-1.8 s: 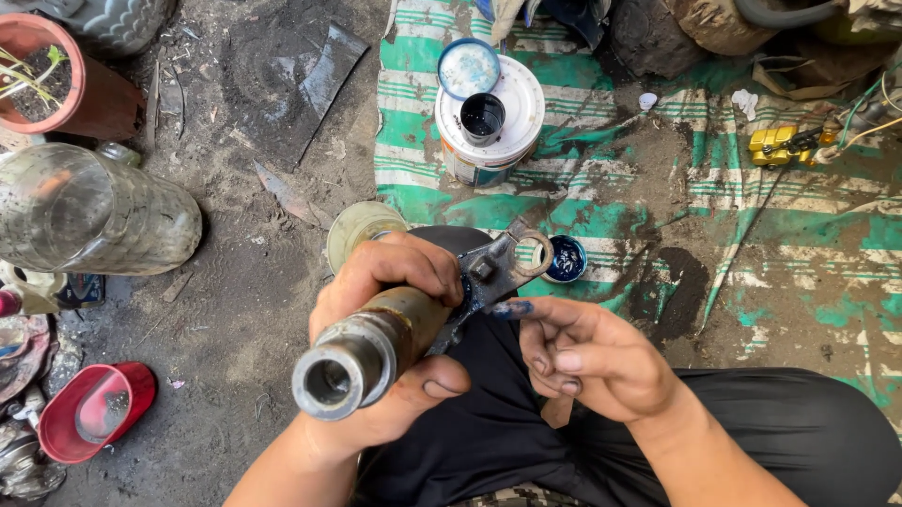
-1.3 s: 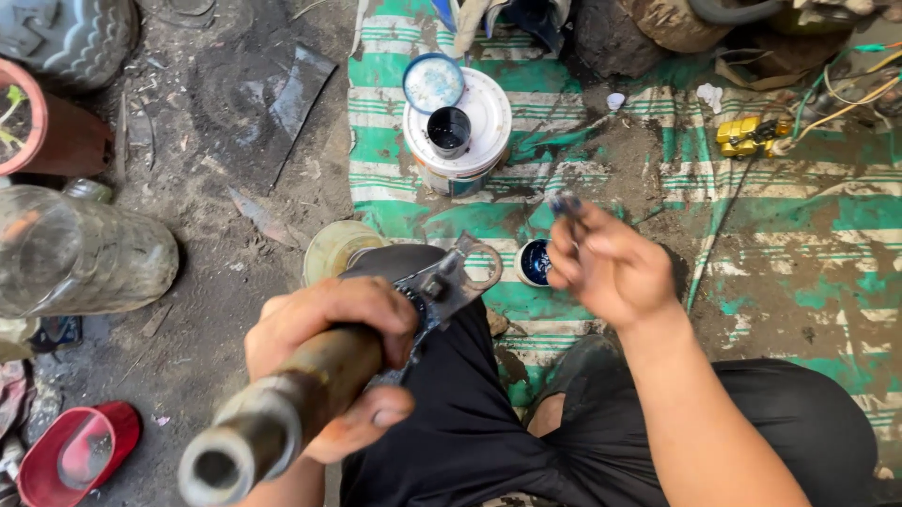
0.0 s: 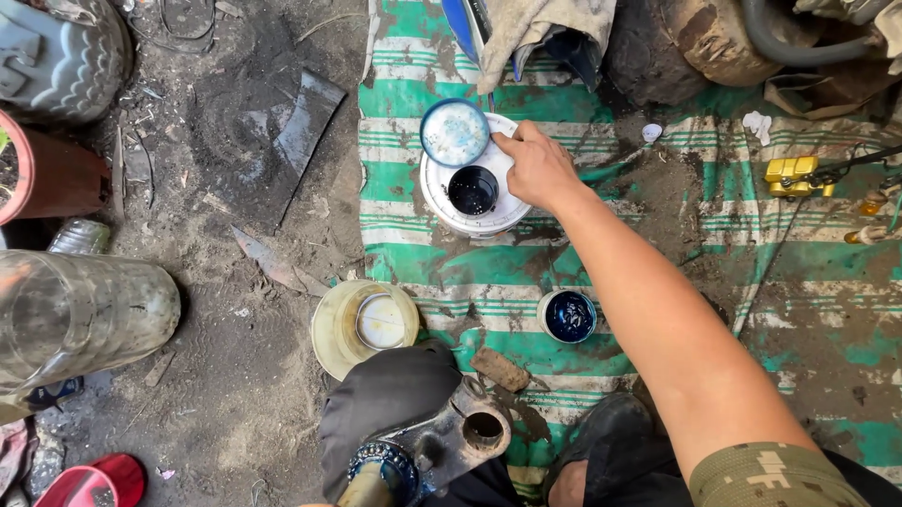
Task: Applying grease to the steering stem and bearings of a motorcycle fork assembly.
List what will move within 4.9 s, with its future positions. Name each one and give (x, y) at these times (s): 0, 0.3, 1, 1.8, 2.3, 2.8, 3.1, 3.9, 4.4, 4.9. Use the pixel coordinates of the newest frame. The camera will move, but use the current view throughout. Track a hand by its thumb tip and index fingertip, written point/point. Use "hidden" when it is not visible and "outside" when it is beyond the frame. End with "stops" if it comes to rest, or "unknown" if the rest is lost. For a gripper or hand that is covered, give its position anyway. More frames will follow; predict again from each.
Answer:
metal steering stem with triple clamp: hidden (389, 479) outside outside outside outside outside (372, 471) (371, 467) (407, 484)
small black cup of ball bearings: (472, 190) (472, 190) (472, 190) (472, 190) (472, 190) (472, 190) (472, 190) (489, 159) (500, 159) (504, 163)
right hand: (518, 164)/(495, 137) (549, 173)/(537, 141) outside/(483, 500) outside outside/(466, 502) (619, 404)/(607, 345) (512, 265)/(565, 187) (473, 180)/(517, 105) (480, 172)/(534, 105) (605, 326)/(576, 309)

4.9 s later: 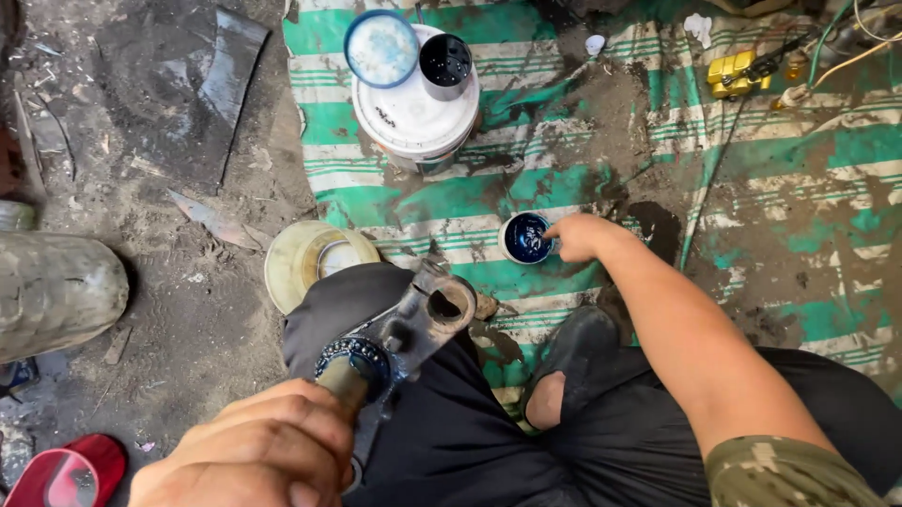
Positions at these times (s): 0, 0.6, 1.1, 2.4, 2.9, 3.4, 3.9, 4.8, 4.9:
metal steering stem with triple clamp: (352, 372) (360, 397) (343, 399) (234, 418) outside outside outside outside outside
left hand: (321, 500)/outside outside outside/(293, 499) outside outside/(237, 504) outside/(396, 474) outside/(378, 472) outside/(380, 489) outside/(381, 494)
right hand: (576, 249)/(547, 237) (571, 271)/(570, 275) (560, 229)/(542, 233) (411, 182)/(412, 129) (506, 164)/(469, 149) (542, 452)/(483, 366) (458, 466)/(426, 373) (421, 464)/(422, 382) (425, 460)/(434, 390)

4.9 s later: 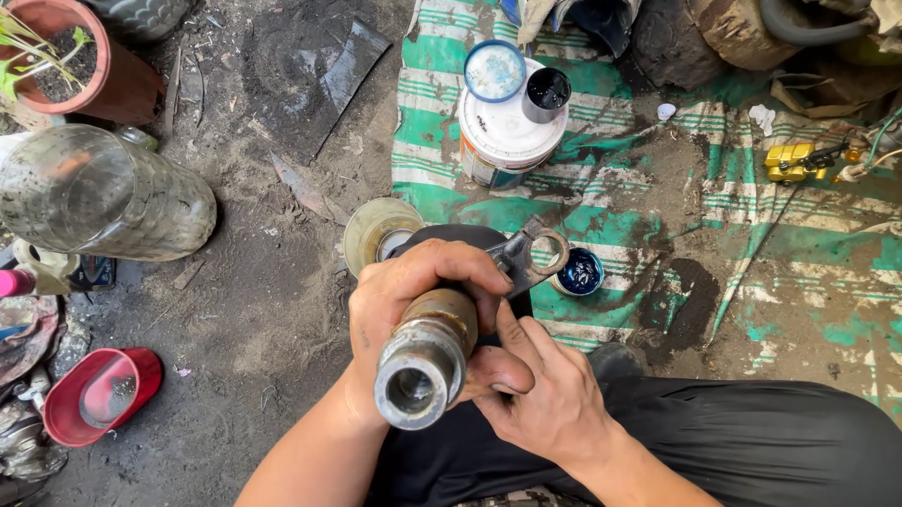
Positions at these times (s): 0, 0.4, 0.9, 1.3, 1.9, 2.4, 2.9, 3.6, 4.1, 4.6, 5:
metal steering stem with triple clamp: (443, 313) (442, 314) (440, 316) (435, 318) (430, 310) (390, 287) (388, 248) (401, 238) (456, 295) (480, 318) (461, 312)
left hand: (537, 385)/(502, 292) (536, 380)/(500, 291) (537, 385)/(498, 294) (530, 385)/(495, 297) (522, 385)/(486, 291) (416, 341)/(416, 295) (330, 292)/(342, 320) (320, 283)/(369, 298) (501, 316)/(464, 251) (500, 352)/(471, 270) (482, 346)/(462, 266)
right hand: (475, 373)/(500, 307) (497, 379)/(503, 300) (488, 375)/(501, 305) (487, 381)/(498, 310) (518, 367)/(511, 310) (501, 179)/(504, 134) (476, 171)/(486, 127) (569, 122)/(540, 125) (711, 180)/(665, 177) (569, 332)/(520, 280) (536, 338)/(491, 275)

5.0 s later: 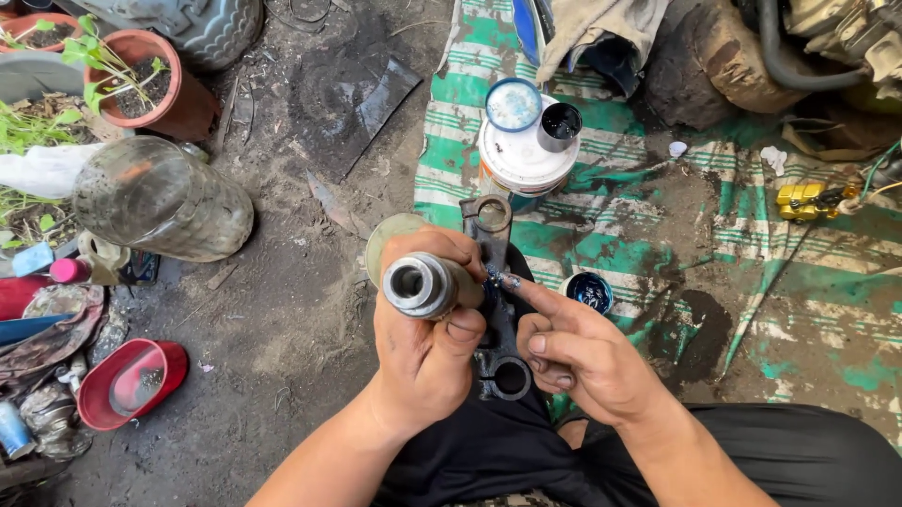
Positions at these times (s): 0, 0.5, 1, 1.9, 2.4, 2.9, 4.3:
metal steering stem with triple clamp: (462, 290) (458, 291) (451, 293) (445, 294) (441, 294) (481, 279) (470, 272)
left hand: (476, 315)/(467, 255) (478, 315)/(469, 260) (471, 326)/(461, 261) (468, 330)/(456, 267) (463, 331)/(446, 268) (446, 316)/(426, 272) (436, 324)/(425, 280)
right hand: (536, 341)/(499, 282) (498, 374)/(485, 292) (481, 408)/(509, 294) (502, 377)/(497, 278) (528, 352)/(518, 272) (630, 315)/(618, 298) (610, 338)/(595, 326)

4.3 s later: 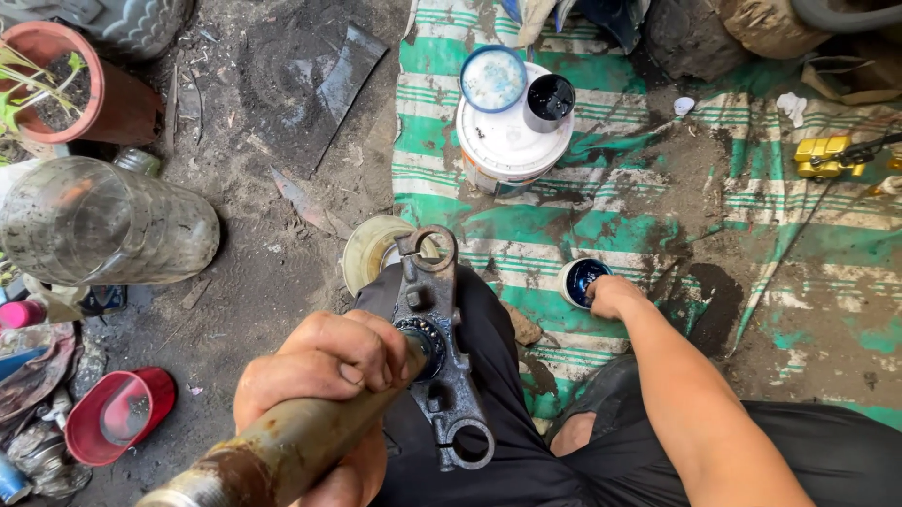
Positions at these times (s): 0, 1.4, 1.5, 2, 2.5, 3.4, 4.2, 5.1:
metal steering stem with triple clamp: (397, 366) (357, 345) (356, 345) (361, 346) (419, 398) (454, 408) (463, 413) (449, 418)
left hand: (348, 464)/(340, 383) (274, 422)/(252, 422) (272, 424)/(252, 422) (246, 411)/(287, 399) (495, 408)/(455, 400) (542, 401)/(485, 395) (545, 418)/(488, 391) (542, 414)/(483, 395)
right hand: (603, 313)/(589, 300) (477, 182)/(486, 126) (477, 183)/(484, 128) (542, 158)/(514, 125) (647, 325)/(588, 263) (502, 497)/(490, 339) (488, 479)/(524, 289) (502, 491)/(504, 360)

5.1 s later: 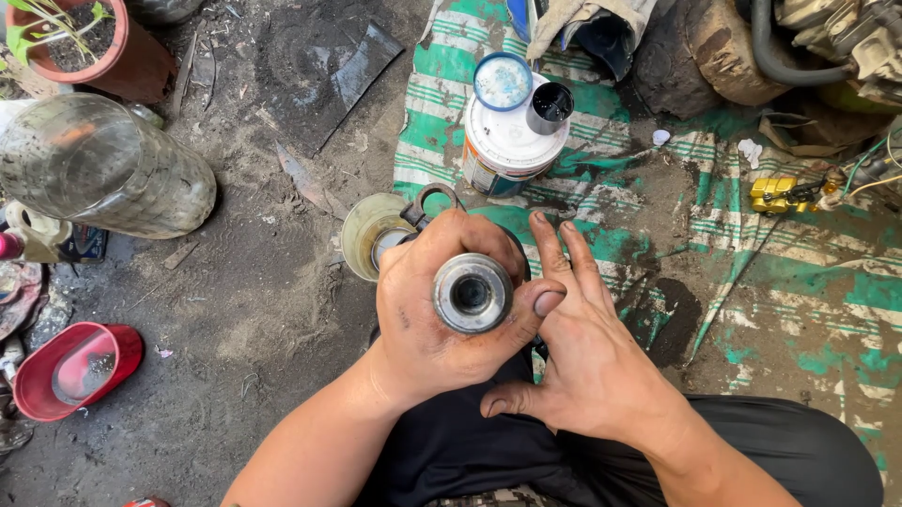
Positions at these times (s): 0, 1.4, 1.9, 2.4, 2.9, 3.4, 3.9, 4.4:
metal steering stem with triple clamp: (472, 292) (456, 298) (452, 296) (415, 322) (413, 299) (410, 287) (412, 279) (433, 246)
left hand: (550, 293)/(505, 270) (537, 302)/(495, 276) (533, 302)/(484, 276) (486, 331)/(443, 311) (472, 340)/(430, 317) (470, 335)/(421, 313) (470, 330)/(423, 304) (443, 332)/(396, 311)
right hand: (486, 417)/(500, 298) (504, 388)/(500, 283) (504, 377)/(504, 266) (509, 351)/(467, 257) (501, 340)/(460, 255) (536, 298)/(471, 245) (583, 259)/(506, 218) (511, 199)/(526, 148)

